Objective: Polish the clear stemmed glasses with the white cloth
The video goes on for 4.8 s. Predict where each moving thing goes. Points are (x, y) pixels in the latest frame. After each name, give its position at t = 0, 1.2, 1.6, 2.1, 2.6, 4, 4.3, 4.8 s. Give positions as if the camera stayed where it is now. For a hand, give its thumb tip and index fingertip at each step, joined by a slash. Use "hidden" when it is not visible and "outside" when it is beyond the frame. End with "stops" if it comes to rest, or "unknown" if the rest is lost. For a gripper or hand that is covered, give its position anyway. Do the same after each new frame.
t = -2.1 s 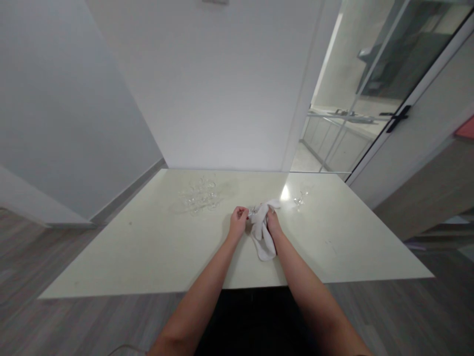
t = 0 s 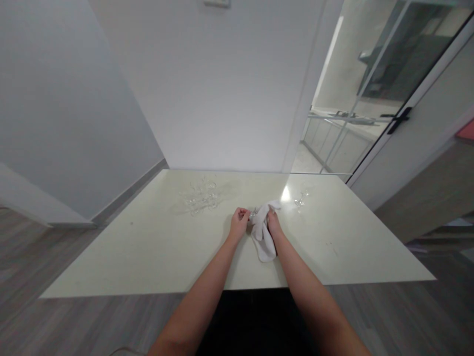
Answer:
left hand: (250, 212)/(248, 214) (259, 219)/(255, 215) (263, 225)/(260, 218) (260, 218)/(253, 215) (260, 219)/(254, 216) (259, 218)/(254, 217) (259, 217)/(254, 218) (259, 219)/(252, 213)
right hand: (266, 206)/(262, 209) (273, 204)/(262, 209) (279, 204)/(271, 203) (273, 204)/(267, 205) (277, 204)/(268, 205) stops

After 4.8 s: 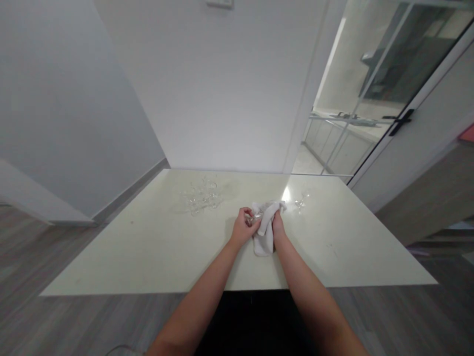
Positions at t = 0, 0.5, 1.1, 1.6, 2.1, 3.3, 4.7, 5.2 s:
clear stemmed glass: (256, 215) (256, 216) (258, 219) (258, 220) (254, 213) (247, 220) (248, 219) (256, 216)
left hand: (260, 220)/(252, 214) (259, 220)/(254, 215) (259, 222)/(259, 220) (261, 224)/(259, 219) (244, 210)/(244, 214) (225, 209)/(230, 214) (225, 207)/(230, 212) (262, 220)/(262, 216)

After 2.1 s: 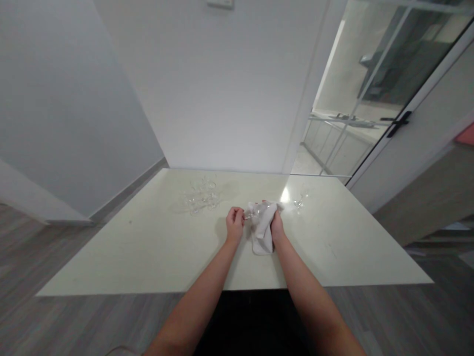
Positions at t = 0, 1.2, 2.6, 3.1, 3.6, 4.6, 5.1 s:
clear stemmed glass: (253, 213) (246, 220) (247, 219) (255, 216) (249, 216) (246, 213) (244, 209)
left hand: (244, 210)/(243, 214) (224, 209)/(229, 214) (225, 206)/(229, 212) (261, 219)/(261, 216) (254, 216)/(249, 210) (241, 207)/(243, 205) (239, 207)/(238, 201)
right hand: (270, 205)/(264, 205) (252, 219)/(255, 220) (254, 218)/(252, 211) (264, 209)/(263, 208) (263, 210)/(262, 210) unknown

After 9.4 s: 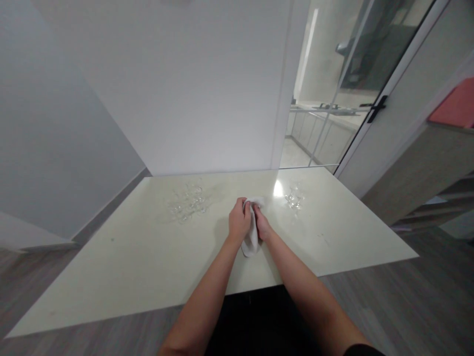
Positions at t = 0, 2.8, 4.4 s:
white cloth: (252, 229) (258, 220) (252, 224)
clear stemmed glass: (247, 210) (244, 218) (233, 218)
left hand: (248, 204)/(250, 201) (247, 223)/(246, 217) (233, 215)/(230, 212)
right hand: (255, 204)/(244, 210) (262, 209)/(260, 210) (251, 215)/(248, 212)

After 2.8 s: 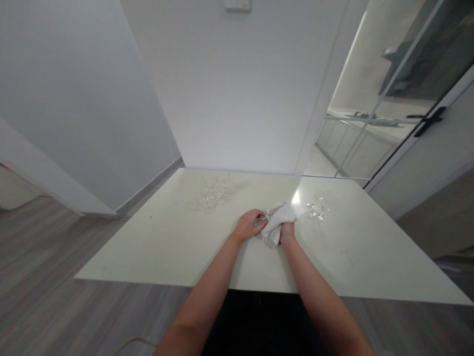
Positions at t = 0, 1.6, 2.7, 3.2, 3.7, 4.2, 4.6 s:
clear stemmed glass: (263, 219) (253, 217) (255, 219) (258, 218) (256, 215) stops
left hand: (265, 224)/(265, 218) (255, 213)/(252, 210) (257, 214)/(253, 218) (259, 215)/(255, 215) (258, 213)/(254, 212) (252, 207)/(250, 212) (257, 210)/(254, 214)
right hand: (282, 212)/(279, 214) (270, 217)/(267, 213) (271, 217)/(267, 211) (275, 214)/(272, 212) (273, 215)/(270, 210) (264, 222)/(265, 211) (278, 210)/(273, 210)

